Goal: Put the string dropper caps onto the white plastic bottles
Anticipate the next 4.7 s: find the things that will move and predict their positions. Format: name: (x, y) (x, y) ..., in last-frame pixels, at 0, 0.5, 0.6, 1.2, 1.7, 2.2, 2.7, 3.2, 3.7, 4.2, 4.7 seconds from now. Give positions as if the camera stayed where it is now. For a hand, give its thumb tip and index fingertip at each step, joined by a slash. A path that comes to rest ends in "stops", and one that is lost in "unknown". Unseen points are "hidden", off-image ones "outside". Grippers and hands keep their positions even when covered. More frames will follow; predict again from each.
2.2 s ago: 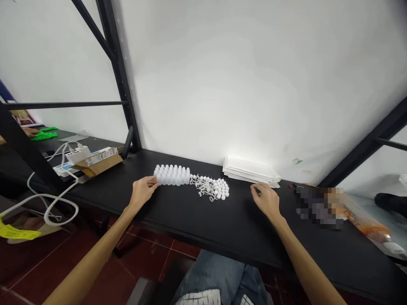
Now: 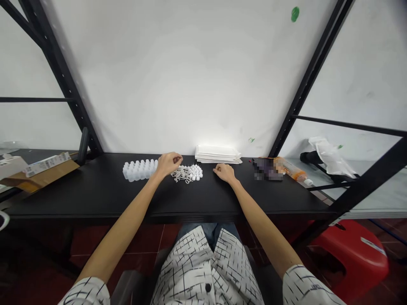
small white plastic bottle: (161, 168) (161, 168) (160, 168) (174, 155) (172, 153) (190, 164) stops
white string with loops: hidden hidden hidden (187, 167) (186, 162) (209, 160) (198, 161) stops
left hand: (181, 160)/(182, 161) (162, 162)/(162, 162) (163, 166)/(162, 165) (174, 154)/(176, 153) (178, 148)/(182, 146) (196, 164)/(197, 162) (197, 164)/(198, 162) (197, 163)/(198, 161) (195, 160)/(197, 156) stops
right hand: (215, 170)/(216, 173) (214, 171)/(216, 174) (213, 171)/(215, 174) (187, 165)/(190, 167) (187, 158)/(188, 161) (205, 157)/(208, 158) (198, 163)/(199, 163) (197, 162)/(199, 161) (197, 162)/(197, 162) (194, 166)/(195, 165) (194, 167)/(195, 166)

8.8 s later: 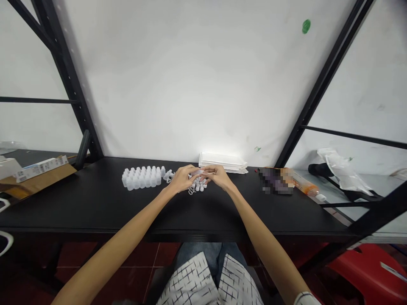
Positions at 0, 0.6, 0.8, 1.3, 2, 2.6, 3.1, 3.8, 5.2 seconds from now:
left hand: (200, 174)/(202, 171) (199, 174)/(203, 170) (199, 174)/(203, 171) (199, 174)/(204, 171) (200, 172)/(203, 167) (200, 174)/(203, 171) (200, 173)/(202, 168) (199, 174)/(203, 168) (200, 166)/(195, 177)

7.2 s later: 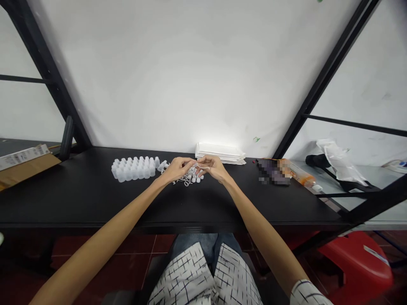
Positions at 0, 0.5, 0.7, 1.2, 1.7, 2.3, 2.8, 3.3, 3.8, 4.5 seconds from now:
small white plastic bottle: (191, 165) (191, 166) (192, 165) (192, 165) (192, 166) (193, 165) (192, 162) (192, 162) (192, 165) (185, 157)
white string with loops: (199, 165) (202, 170) (202, 170) (202, 169) (202, 170) (203, 169) (201, 162) (201, 163) (200, 164) (190, 157)
left hand: (195, 162)/(195, 170) (196, 164)/(196, 169) (196, 163)/(197, 169) (196, 160)/(192, 170) (196, 162)/(195, 170) (199, 166)/(201, 161) (198, 164)/(199, 157) (197, 165)/(199, 160) (196, 166)/(198, 159) (191, 150)/(189, 153)

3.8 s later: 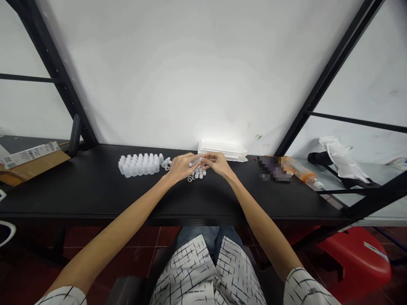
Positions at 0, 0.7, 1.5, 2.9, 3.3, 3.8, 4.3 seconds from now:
small white plastic bottle: (195, 161) (189, 153) (192, 158) (196, 160) (200, 156) (197, 161) (196, 160)
white string with loops: (203, 160) (194, 153) (196, 157) (200, 162) (204, 159) hidden hidden
white dropper cap: hidden hidden (202, 171) (202, 160) (205, 156) (201, 160) (203, 160)
left hand: (199, 162)/(201, 155) (194, 146)/(192, 149) (196, 155)/(195, 160) (199, 160)/(200, 161) (203, 157)/(203, 157) (200, 163)/(202, 161) (200, 161)/(201, 159)
right hand: (200, 160)/(200, 159) (196, 160)/(197, 164) (203, 173)/(201, 175) (202, 162)/(202, 159) (205, 157)/(205, 158) (202, 156)/(205, 166) (202, 163)/(201, 161)

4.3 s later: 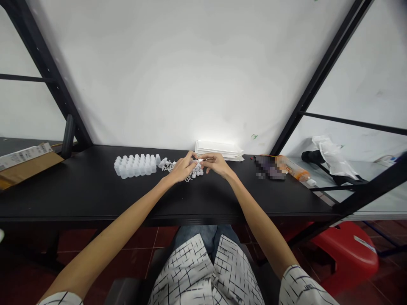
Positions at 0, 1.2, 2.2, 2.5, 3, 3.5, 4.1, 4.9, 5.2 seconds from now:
right hand: (199, 163)/(198, 161) (199, 159)/(202, 165) (198, 157)/(200, 162) (198, 161)/(200, 164) (198, 157)/(202, 165) (198, 160)/(200, 165) (198, 159)/(201, 165) (201, 155)/(204, 164) (205, 148)/(202, 158)

